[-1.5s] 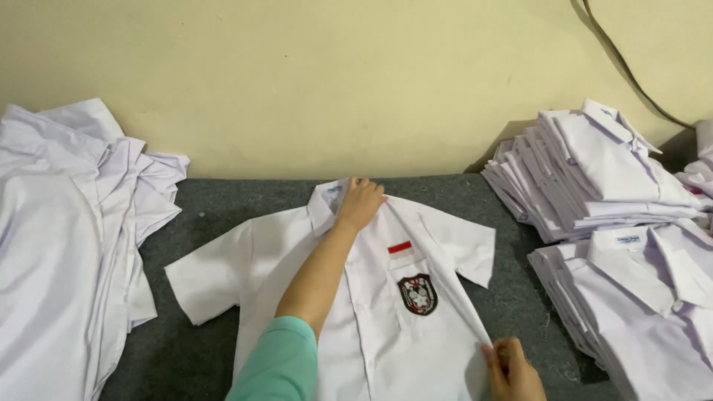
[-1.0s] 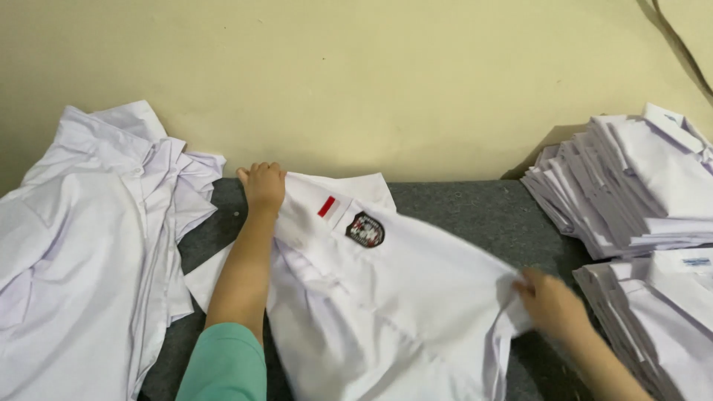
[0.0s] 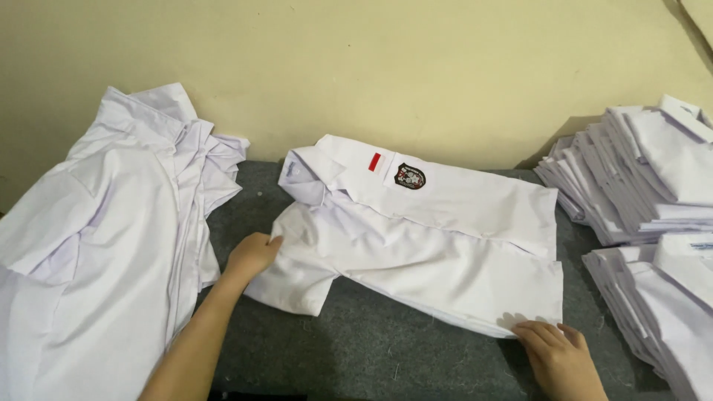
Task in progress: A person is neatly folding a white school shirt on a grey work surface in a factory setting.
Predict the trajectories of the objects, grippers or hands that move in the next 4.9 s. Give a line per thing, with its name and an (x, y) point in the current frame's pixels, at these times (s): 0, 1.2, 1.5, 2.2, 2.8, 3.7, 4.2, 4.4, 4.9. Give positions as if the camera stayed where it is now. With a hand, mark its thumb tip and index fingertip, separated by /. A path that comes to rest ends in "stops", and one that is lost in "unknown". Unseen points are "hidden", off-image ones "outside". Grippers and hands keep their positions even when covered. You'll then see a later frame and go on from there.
white school shirt with badge: (418, 234) (401, 277) (402, 266) (391, 262) (387, 266) stops
left hand: (280, 236)/(269, 259) (317, 186)/(296, 185) (334, 175)/(321, 171) (298, 170)/(276, 155) (250, 295)/(236, 312) (241, 285)/(235, 300) (230, 280)/(221, 282) (237, 269)/(224, 261) (269, 261)/(260, 240)
right hand: (524, 341)/(515, 329) (515, 217)/(528, 219) (508, 196)/(521, 208) (505, 198)/(513, 201) (530, 288)/(548, 268) (571, 326)/(589, 327) (566, 319)/(575, 312) (538, 306)/(544, 297) (456, 300)/(465, 274)

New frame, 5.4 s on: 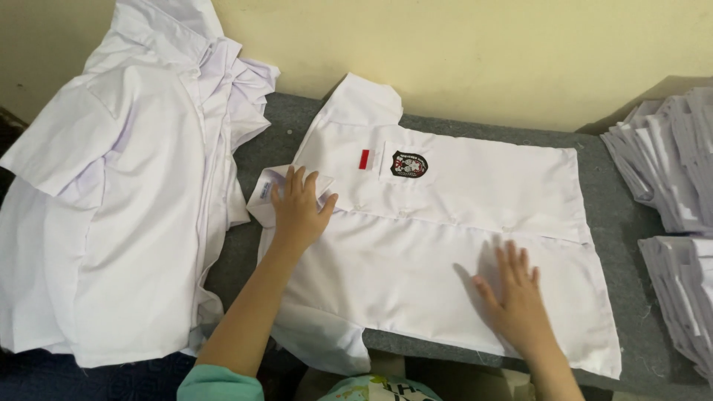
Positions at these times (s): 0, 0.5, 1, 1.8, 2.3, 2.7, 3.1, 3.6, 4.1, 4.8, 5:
left hand: (333, 196)/(316, 176) (317, 189)/(298, 174) (305, 192)/(295, 174) (257, 247)/(252, 258) (261, 262)/(261, 273) (256, 263)/(251, 269) (325, 229)/(308, 217) (309, 193)/(302, 212) (298, 193)/(295, 200) stops
right hand: (475, 279)/(499, 239) (387, 283)/(395, 248) (563, 264)/(581, 242) (607, 329)/(617, 345) (603, 353)/(613, 376) (614, 356)/(615, 371) (560, 298)/(557, 295) (567, 236)/(576, 238) (580, 236)/(585, 239) (589, 257)/(593, 253) (585, 250)/(592, 253)

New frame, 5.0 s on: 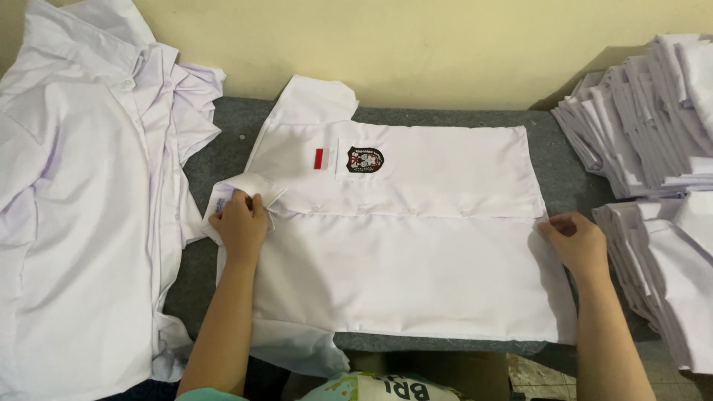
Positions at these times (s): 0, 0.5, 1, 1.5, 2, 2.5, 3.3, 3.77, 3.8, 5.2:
left hand: (257, 198)/(254, 208) (256, 197)/(254, 209) (255, 198)/(254, 208) (255, 199)/(253, 208) (255, 199)/(253, 208) (255, 200)/(252, 206) (331, 143)/(306, 131) (303, 141)/(279, 133) (303, 142)/(279, 133) (324, 151)/(301, 135)
right hand: (544, 224)/(552, 226) (538, 219)/(547, 223) (539, 214)/(551, 216) (544, 199)/(533, 218) (548, 214)/(543, 231) (540, 219)/(546, 220) (467, 137)/(481, 129) (506, 139)/(527, 135) (507, 141)/(529, 136) (481, 149)/(511, 139)

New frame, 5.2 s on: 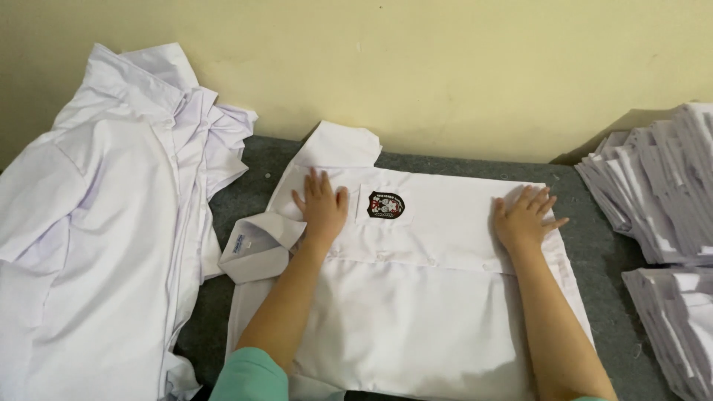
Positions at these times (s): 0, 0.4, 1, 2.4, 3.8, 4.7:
white school shirt with badge: (399, 271) (399, 271) (399, 271) (399, 271) (398, 269) (418, 228)
left hand: (344, 191)/(323, 174) (404, 318)/(395, 273) (307, 293)/(288, 260) (262, 318)/(235, 297) (225, 333)/(231, 341) (189, 139)/(220, 134)
right hand: (501, 198)/(531, 189) (394, 309)/(400, 273) (566, 316)/(581, 293) (585, 367)/(601, 354) (611, 386)/(602, 364) (649, 201)/(648, 206)

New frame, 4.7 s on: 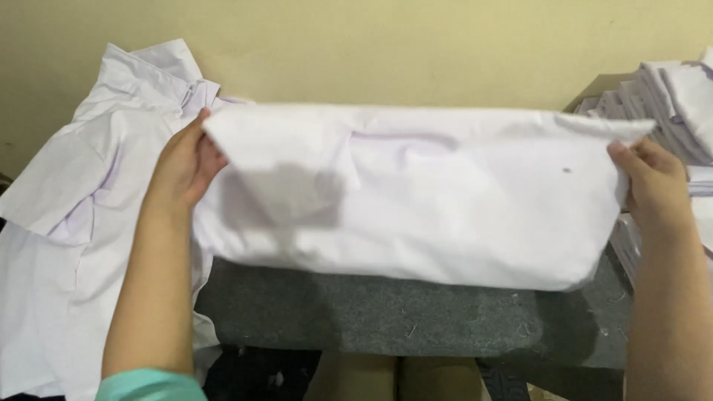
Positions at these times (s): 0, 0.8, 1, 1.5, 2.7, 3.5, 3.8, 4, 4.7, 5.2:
white school shirt with badge: (412, 195) (404, 203) (407, 200) (409, 222) (409, 232) (409, 232) (409, 229) (407, 227) (408, 221) (409, 219)
left hand: (206, 110)/(231, 108) (269, 247)/(257, 243) (257, 225)/(255, 216) (238, 233)/(256, 236) (278, 253)/(270, 264) (314, 108)/(310, 96) (296, 147)/(282, 148) (298, 142)/(289, 153) (305, 130)/(295, 141) (298, 121)/(295, 130)
right hand: (613, 146)/(613, 151) (541, 281)/(545, 274) (551, 263)/(550, 255) (569, 261)/(563, 264) (567, 261)/(576, 251) (505, 167)/(506, 165) (529, 152)/(554, 152) (523, 145)/(531, 154) (530, 138)/(532, 146) (530, 140)/(532, 151)

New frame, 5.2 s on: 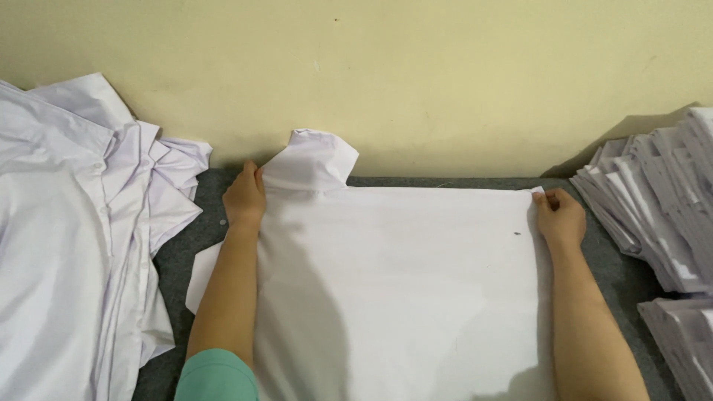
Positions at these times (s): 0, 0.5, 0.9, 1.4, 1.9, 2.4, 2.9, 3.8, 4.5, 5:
white school shirt with badge: (396, 290) (396, 308) stops
left hand: (257, 169)/(255, 178) (270, 181)/(243, 171) (290, 240)/(259, 226) (273, 254)/(260, 239) stops
right hand: (538, 193)/(540, 205) (554, 195)/(555, 193) (512, 238)/(511, 235) (493, 274)/(491, 268) (500, 279)/(495, 274) (463, 351)/(448, 341) (455, 342)/(448, 340) (474, 364)/(471, 357) outside outside

